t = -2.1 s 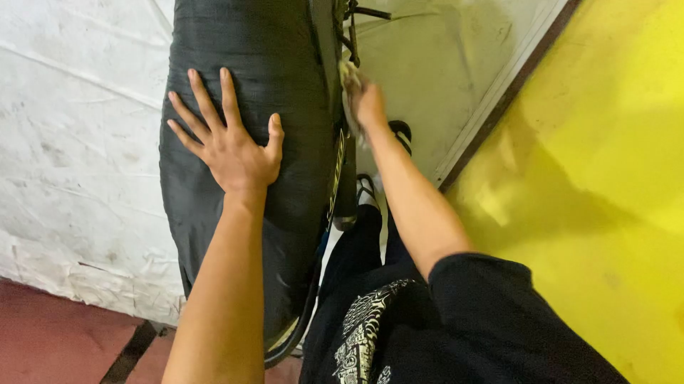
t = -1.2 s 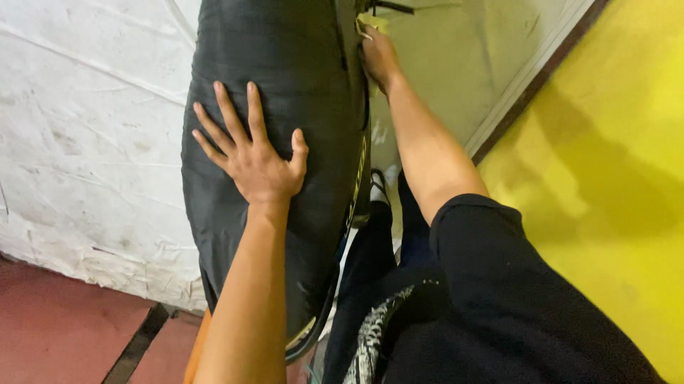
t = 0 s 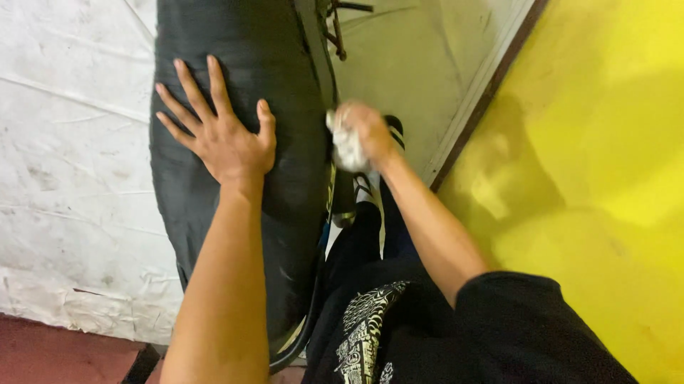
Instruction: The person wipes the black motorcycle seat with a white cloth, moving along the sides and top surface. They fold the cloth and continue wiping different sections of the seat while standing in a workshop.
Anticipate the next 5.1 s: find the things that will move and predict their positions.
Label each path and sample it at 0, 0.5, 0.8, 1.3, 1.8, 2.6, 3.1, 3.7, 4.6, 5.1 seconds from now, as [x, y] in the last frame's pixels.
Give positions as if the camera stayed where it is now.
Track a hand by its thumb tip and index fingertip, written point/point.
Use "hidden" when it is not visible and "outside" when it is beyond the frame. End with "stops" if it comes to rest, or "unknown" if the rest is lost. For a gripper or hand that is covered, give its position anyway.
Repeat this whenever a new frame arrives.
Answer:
white cloth: [346, 142] [334, 197] [347, 170] [332, 234] [327, 224] [341, 211] [339, 200] [346, 153] [339, 223] [343, 140]
right hand: [343, 122]/[341, 123] [338, 194]/[337, 188] [345, 168]/[349, 152] [333, 237]/[329, 223] [330, 229]/[323, 219] [343, 212]/[352, 218] [339, 192]/[335, 173] [343, 161]/[344, 140] [340, 221]/[337, 209] [340, 160]/[344, 134]

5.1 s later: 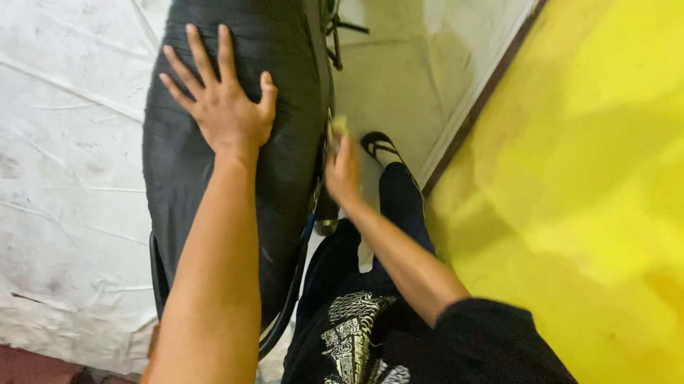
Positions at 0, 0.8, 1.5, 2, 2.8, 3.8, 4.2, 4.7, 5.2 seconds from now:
white cloth: [337, 133] [425, 225] [243, 309] [244, 256] [219, 217] [212, 255] [237, 226] [270, 216] [204, 302]
left hand: [263, 76]/[221, 28] [402, 247]/[398, 212] [233, 369]/[213, 374] [248, 324]/[218, 324] [214, 281]/[220, 281] [267, 320]/[243, 326] [282, 288]/[281, 290] [313, 287]/[306, 290] [235, 373]/[216, 376]
right hand: [332, 153]/[338, 128] [447, 215]/[401, 188] [291, 230]/[254, 240] [290, 206]/[221, 188] [258, 130]/[253, 126] [271, 168]/[254, 155] [291, 148]/[289, 135] [339, 147]/[330, 135] [239, 153]/[215, 175]

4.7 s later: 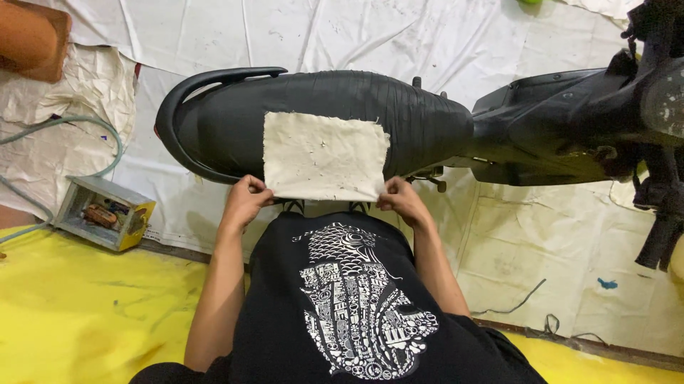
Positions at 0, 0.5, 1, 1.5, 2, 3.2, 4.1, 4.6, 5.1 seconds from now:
white cloth: [324, 157] [318, 133] [326, 138] [298, 163] [251, 155] [280, 166] [291, 194] [284, 199] [328, 191]
left hand: [271, 194]/[263, 189] [256, 152]/[263, 141] [307, 144]/[315, 140] [269, 157]/[277, 151] [253, 178]/[214, 129] [247, 181]/[280, 184] [316, 196]/[293, 195] [271, 209]/[282, 205] [348, 198]/[341, 197]
right hand: [377, 196]/[382, 190] [407, 150]/[397, 139] [340, 150]/[338, 134] [303, 160]/[323, 108] [276, 171]/[287, 123] [287, 197]/[268, 174] [311, 150]/[310, 148] stops

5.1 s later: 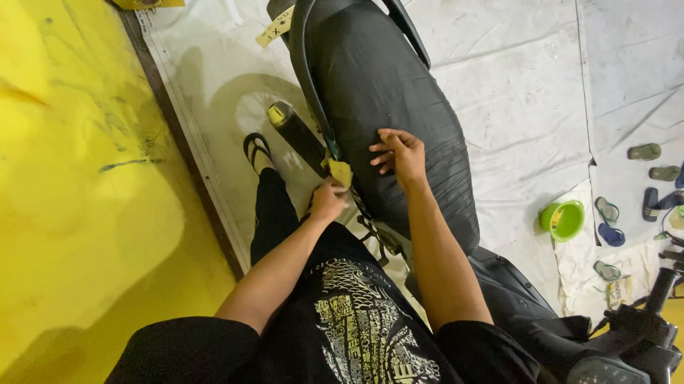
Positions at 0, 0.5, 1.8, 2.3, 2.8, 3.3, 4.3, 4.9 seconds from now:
white cloth: [339, 173] [319, 136] [280, 81] [311, 163] [307, 124] [285, 87] [335, 157] [317, 141]
left hand: [347, 195]/[341, 187] [328, 150]/[318, 137] [291, 88]/[285, 81] [324, 155]/[319, 155] [316, 129]/[296, 122] [294, 86]/[287, 87] [344, 174]/[336, 152] [325, 153]/[316, 143]

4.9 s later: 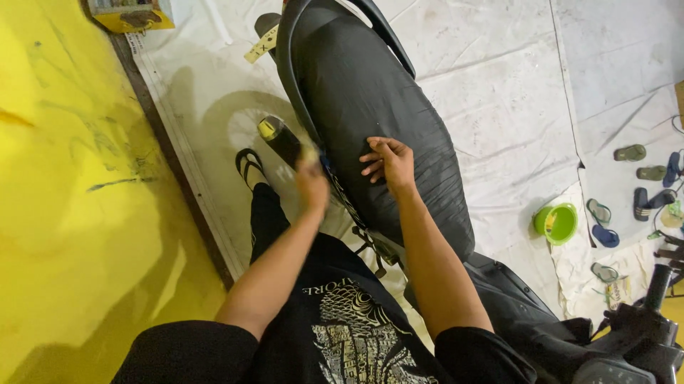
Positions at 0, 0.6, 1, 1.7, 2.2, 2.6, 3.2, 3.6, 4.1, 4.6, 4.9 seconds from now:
white cloth: [308, 156] [278, 148] [292, 125] [268, 94] [334, 221] [283, 128] [320, 184] [279, 38] [320, 163] [277, 44] [312, 126]
left hand: [316, 167]/[307, 158] [276, 146]/[270, 153] [304, 133]/[299, 128] [275, 82]/[275, 93] [343, 211]/[338, 220] [286, 116]/[292, 126] [329, 190]/[319, 184] [287, 62]/[272, 43] [322, 176]/[322, 174] [292, 68]/[275, 54] [317, 152]/[315, 127]

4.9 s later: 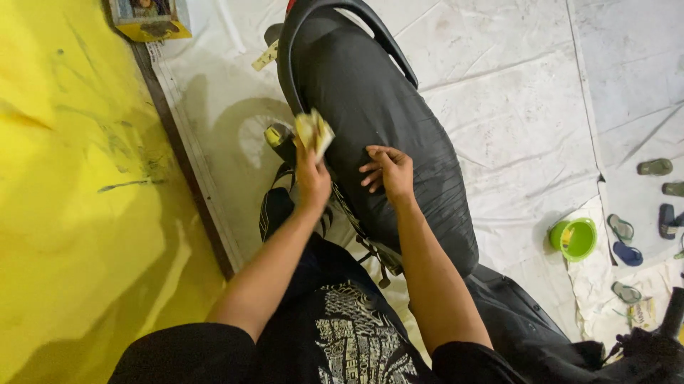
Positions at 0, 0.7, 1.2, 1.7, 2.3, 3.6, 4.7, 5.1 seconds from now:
white cloth: [313, 132] [282, 105] [333, 223] [280, 108] [327, 203] [268, 119] [301, 145] [333, 216]
left hand: [318, 158]/[316, 133] [299, 120]/[298, 118] [342, 222]/[335, 220] [297, 124]/[291, 119] [327, 198]/[338, 208] [278, 118]/[278, 121] [315, 159]/[304, 146] [337, 215]/[337, 216]
right hand: [374, 154]/[369, 150] [375, 152]/[370, 148] [374, 153]/[369, 150] [375, 151]/[369, 147] [377, 153]/[371, 149] [376, 136]/[372, 147] stops

